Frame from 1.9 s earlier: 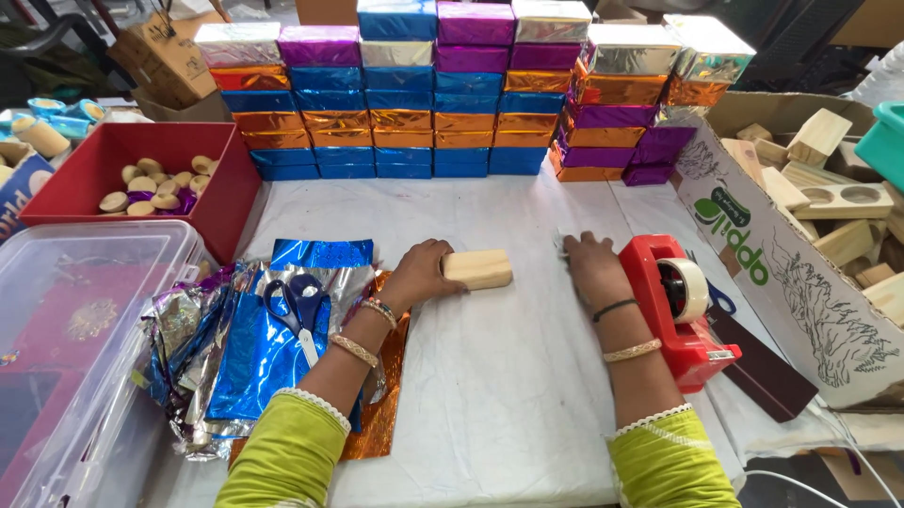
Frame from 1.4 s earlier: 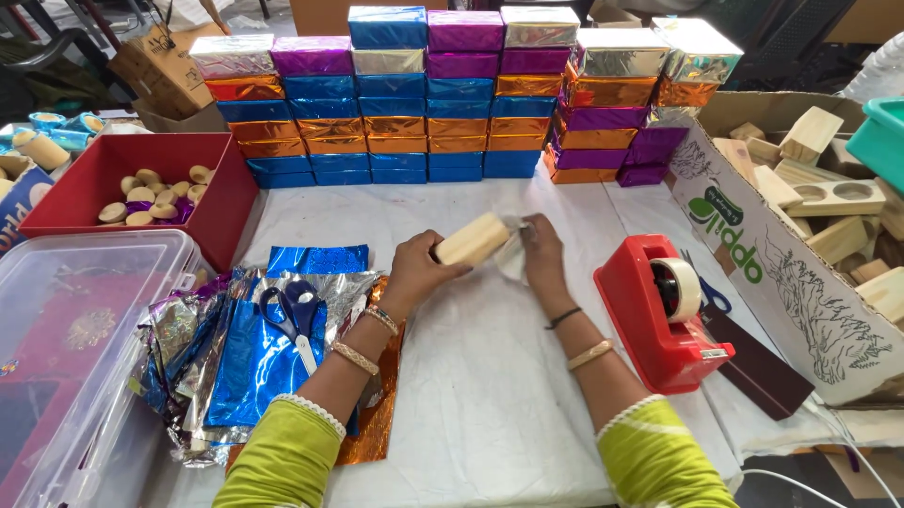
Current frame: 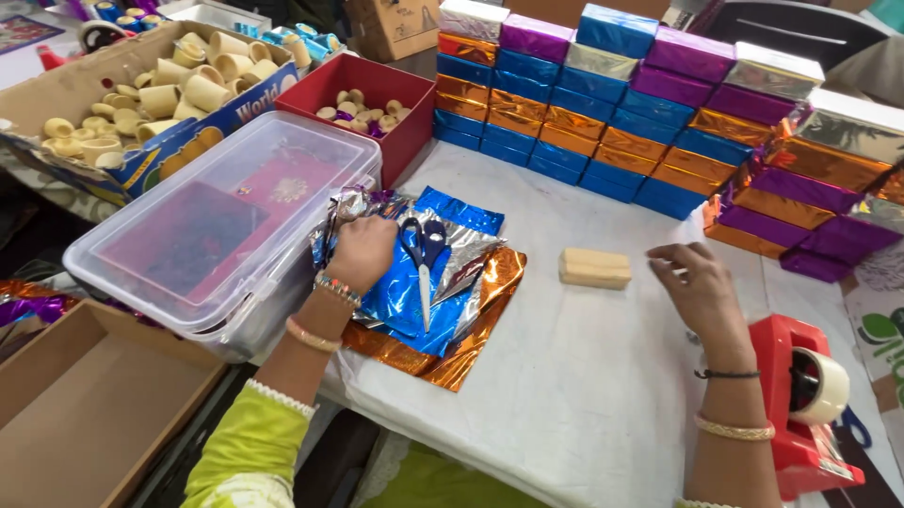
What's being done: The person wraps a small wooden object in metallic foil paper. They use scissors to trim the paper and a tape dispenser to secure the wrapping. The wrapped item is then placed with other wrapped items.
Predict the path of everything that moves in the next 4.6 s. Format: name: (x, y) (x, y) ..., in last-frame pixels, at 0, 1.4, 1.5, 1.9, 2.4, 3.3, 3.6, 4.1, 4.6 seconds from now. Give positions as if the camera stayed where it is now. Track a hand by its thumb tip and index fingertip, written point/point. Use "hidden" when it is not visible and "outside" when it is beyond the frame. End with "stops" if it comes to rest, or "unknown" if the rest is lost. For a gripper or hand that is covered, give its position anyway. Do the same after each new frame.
left hand: (385, 238)/(387, 240) (369, 300)/(363, 273) (367, 298)/(364, 267) (424, 320)/(434, 299) (358, 234)/(331, 191) (374, 206)/(363, 201) (366, 201)/(363, 188) (358, 208)/(370, 200) (357, 275)/(366, 264)
right hand: (655, 261)/(655, 253) (440, 302)/(419, 288) (437, 300)/(419, 290) (441, 285)/(418, 255) (437, 296)/(409, 278) (437, 292)/(410, 279) (425, 263)/(407, 246) (384, 282)/(383, 272) (407, 287)/(410, 277)

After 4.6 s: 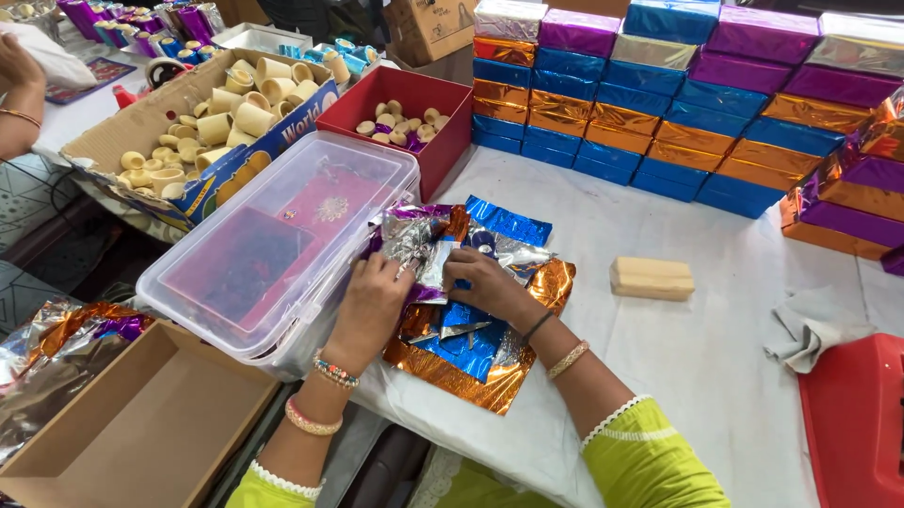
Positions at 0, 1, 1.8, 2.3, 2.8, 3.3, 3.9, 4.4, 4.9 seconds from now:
left hand: (397, 287)/(405, 276) (403, 277)/(394, 270) (398, 303)/(396, 274) (403, 298)/(398, 293) (405, 306)/(403, 279) (396, 302)/(390, 296) (433, 323)/(435, 313) (397, 246)/(385, 221) (437, 272)/(433, 261)
right hand: (447, 298)/(450, 288) (439, 294)/(454, 276) (434, 295)/(422, 260) (436, 293)/(423, 268) (431, 301)/(430, 290) (430, 297)/(424, 264) (437, 295)/(430, 288) (433, 303)/(427, 287) (454, 267)/(453, 260)

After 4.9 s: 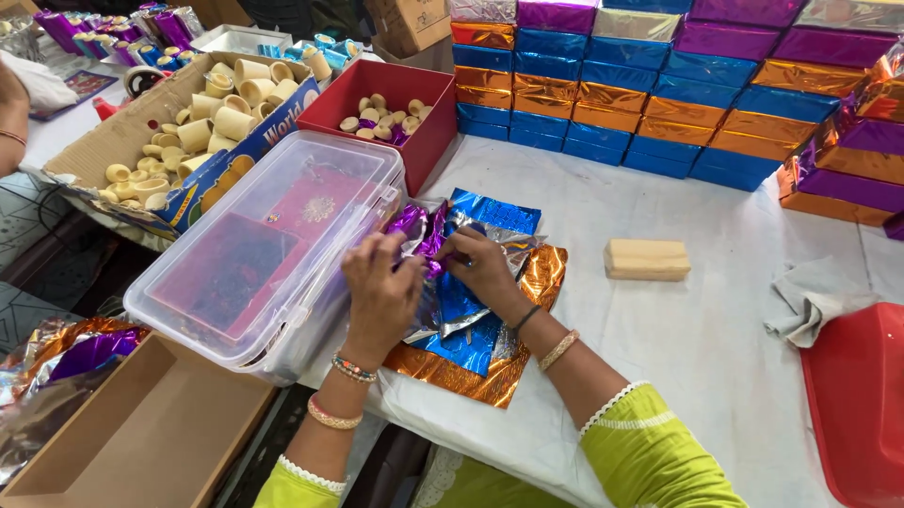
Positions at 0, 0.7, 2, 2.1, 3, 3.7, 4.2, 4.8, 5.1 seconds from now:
purple and silver foil sheet: (412, 240) (423, 254) (423, 168) (420, 171) (566, 96) (640, 240) (644, 281) stops
left hand: (424, 269)/(419, 258) (403, 282)/(399, 259) (347, 72)/(344, 68) (346, 73)/(341, 74) (448, 7)/(461, 18) (578, 198)/(586, 181) (461, 289)/(421, 234) (403, 251)/(391, 249) (398, 232)/(399, 230)
right hand: (443, 263)/(441, 256) (482, 276)/(476, 269) (438, 302)/(428, 265) (437, 299)/(429, 265) (442, 292)/(428, 255) (709, 200)/(696, 157) (697, 230)/(687, 208) (530, 340)/(501, 285) (522, 341)/(495, 282)

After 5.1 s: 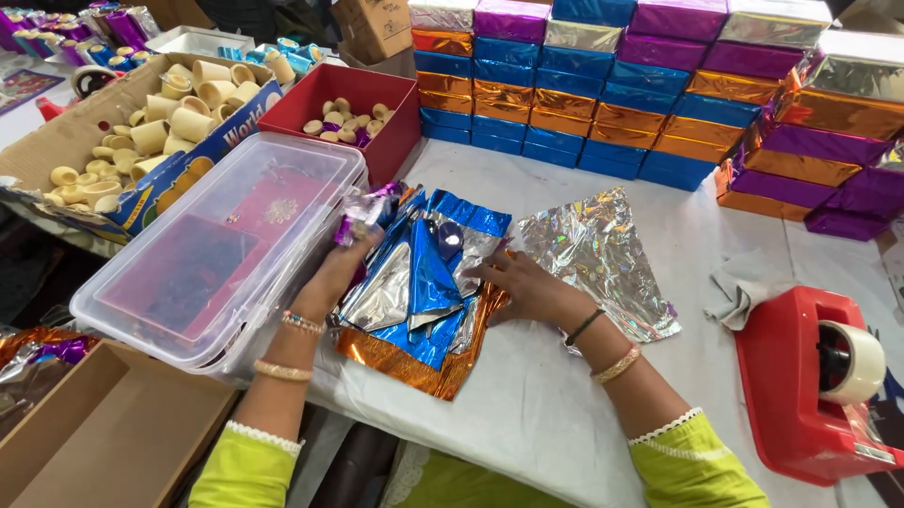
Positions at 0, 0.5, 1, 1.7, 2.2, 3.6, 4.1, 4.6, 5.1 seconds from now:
pile of coloured foil sheets: (418, 286) (408, 274) (423, 284) (418, 268) stops
purple and silver foil sheet: (596, 265) (596, 265) (596, 265) (605, 260) (598, 253) (605, 255) (597, 220) (604, 231) (607, 232)
left hand: (368, 228)/(369, 227) (354, 254)/(364, 255) (383, 258)/(358, 241) (568, 215)/(563, 200) (595, 206)/(593, 197) (612, 210)/(623, 199) (569, 167)/(561, 163) (562, 169)/(568, 164) (560, 178)/(573, 174)
right hand: (492, 330)/(464, 274) (476, 317)/(457, 282) (506, 282)/(492, 241) (636, 222)/(643, 193) (643, 236)/(646, 200) (641, 248)/(635, 247) (661, 200)/(652, 203) (673, 192)/(665, 180) (686, 192)/(674, 180)

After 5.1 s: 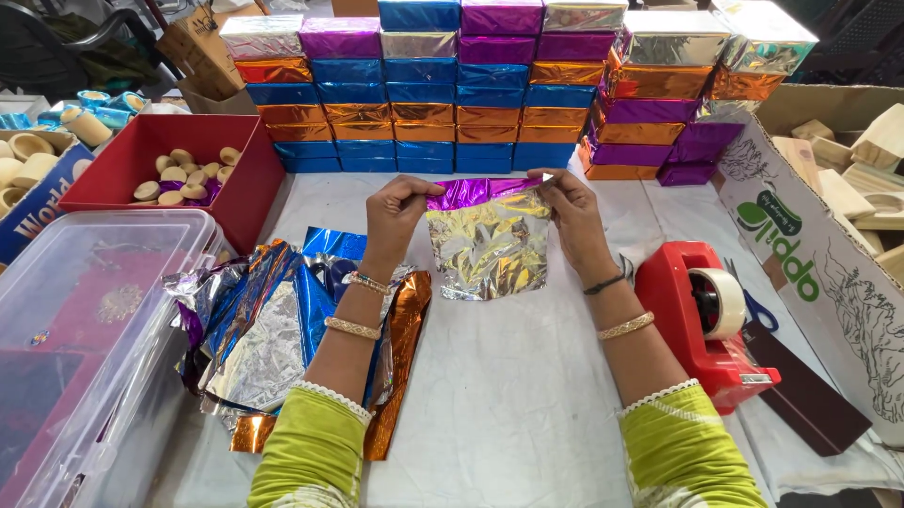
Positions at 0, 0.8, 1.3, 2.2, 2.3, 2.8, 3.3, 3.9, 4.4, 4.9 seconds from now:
purple and silver foil sheet: (487, 238) (481, 237) (447, 248) (457, 244) (461, 243) (472, 246) (473, 244) (476, 245) (470, 228) (456, 233)
left hand: (427, 196)/(438, 190) (421, 189)/(422, 176) (401, 183)/(412, 178) (411, 184)/(421, 180) (423, 189)/(423, 179) (428, 186)/(426, 184) (418, 181)/(423, 173) (482, 201)/(470, 201) (465, 182)/(454, 185) (434, 169)/(422, 176)
right hand: (546, 183)/(532, 174) (562, 178)/(564, 174) (599, 168)/(584, 180) (532, 205)/(514, 196) (535, 187)/(513, 194) (526, 201)/(529, 175) (531, 196)/(527, 187) (514, 202)/(508, 195) (501, 235)/(490, 206) (529, 265)/(519, 259)

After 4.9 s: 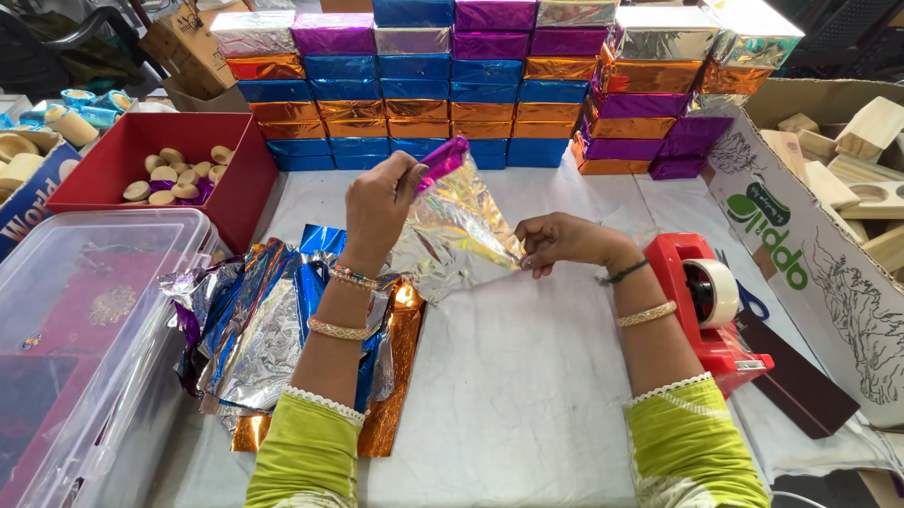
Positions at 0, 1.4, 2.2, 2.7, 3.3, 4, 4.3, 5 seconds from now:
purple and silver foil sheet: (449, 230) (477, 304) (475, 303) (473, 303) (475, 305) (473, 301) stops
small blue-handled scissors: (747, 296) hidden (748, 260) (592, 299) (559, 294) (551, 284) (546, 278) (542, 272)
left hand: (426, 166)/(414, 172) (489, 234)/(486, 232) (485, 233)/(492, 229) (487, 234)/(493, 230) (495, 246)/(500, 238) (504, 259)/(508, 243) stops
right hand: (523, 261)/(513, 255) (736, 299)/(742, 275) (742, 267)/(757, 239) (634, 308)/(589, 289) (587, 304)/(559, 288) (578, 294)/(556, 278) (573, 288)/(552, 277) (566, 285)/(550, 271)

